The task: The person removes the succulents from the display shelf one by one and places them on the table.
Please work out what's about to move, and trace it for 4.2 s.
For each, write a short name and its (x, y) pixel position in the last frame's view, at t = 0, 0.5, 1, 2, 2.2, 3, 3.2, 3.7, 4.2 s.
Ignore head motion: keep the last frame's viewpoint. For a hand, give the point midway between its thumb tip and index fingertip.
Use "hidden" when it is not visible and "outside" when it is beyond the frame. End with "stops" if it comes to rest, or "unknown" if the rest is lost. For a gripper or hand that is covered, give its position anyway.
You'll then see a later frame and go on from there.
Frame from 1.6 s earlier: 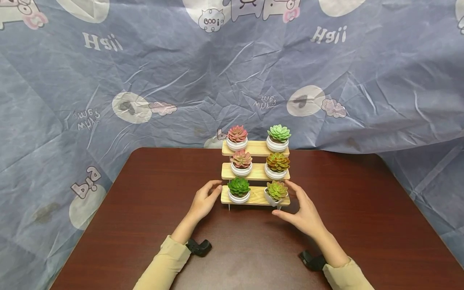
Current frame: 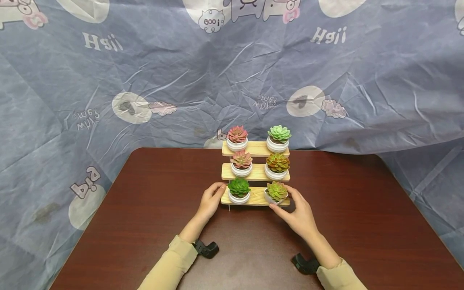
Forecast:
yellow-green succulent in square white pot: (276, 193) (276, 194) (275, 195) (265, 204) (263, 205) (252, 214) (250, 216) (247, 218) (243, 218)
right hand: (281, 196) (283, 196) (282, 198) (271, 206) (269, 208) (259, 216) (256, 218) (252, 220) (249, 219)

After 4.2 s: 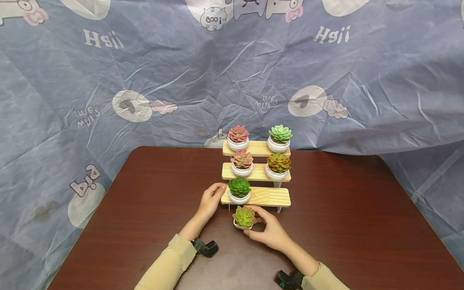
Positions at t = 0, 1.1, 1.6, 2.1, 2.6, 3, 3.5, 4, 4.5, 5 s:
right hand: (249, 219) (243, 220) (243, 220) (242, 218) (245, 214) (246, 212) (248, 210) (251, 206) (254, 201) (253, 195)

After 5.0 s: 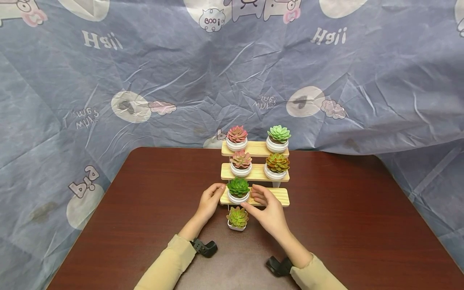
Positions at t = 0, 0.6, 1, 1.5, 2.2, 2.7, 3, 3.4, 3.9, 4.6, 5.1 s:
dark green succulent in round white pot: (239, 190) (239, 190) (238, 190) (239, 191) (239, 192) (241, 192) (246, 193) (250, 195) (254, 198) (260, 207) (263, 213)
right hand: (252, 195) (247, 194) (245, 192) (245, 193) (246, 194) (248, 195) (252, 196) (256, 197) (260, 201) (266, 210) (270, 215)

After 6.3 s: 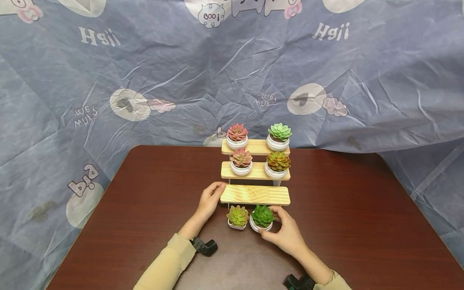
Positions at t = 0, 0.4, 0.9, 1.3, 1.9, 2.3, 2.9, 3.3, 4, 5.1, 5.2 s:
right hand: (268, 221) (267, 222) (267, 222) (265, 222) (269, 213) (274, 205) (284, 195) (288, 184) (291, 175) (287, 171) (287, 171)

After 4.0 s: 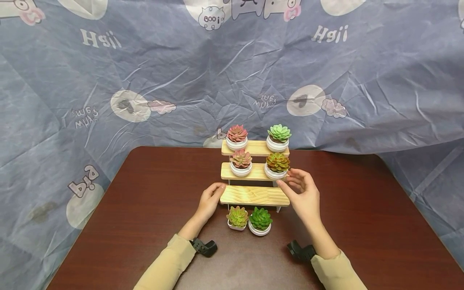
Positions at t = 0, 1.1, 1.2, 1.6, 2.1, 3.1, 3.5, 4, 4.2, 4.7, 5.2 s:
olive-brown succulent in round white pot: (277, 166) (277, 166) (277, 166) (276, 165) (276, 166) (280, 171) (283, 175) (281, 182) (281, 186) (282, 194) (283, 202)
right hand: (290, 176) (287, 172) (286, 172) (284, 171) (283, 170) (286, 175) (287, 178) (286, 185) (286, 188) (287, 197) (287, 205)

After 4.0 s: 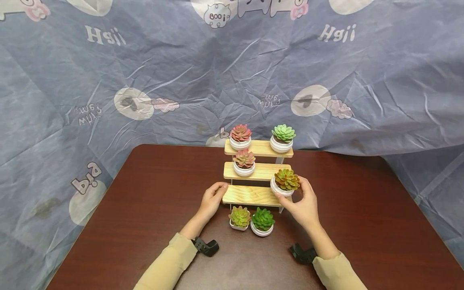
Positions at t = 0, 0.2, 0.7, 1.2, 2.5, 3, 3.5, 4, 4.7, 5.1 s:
olive-brown succulent in round white pot: (285, 183) (285, 187) (286, 195) (286, 204) (289, 215) (289, 218) (289, 220) stops
right hand: (290, 186) (289, 189) (290, 198) (290, 206) (292, 218) (292, 219) (293, 222) stops

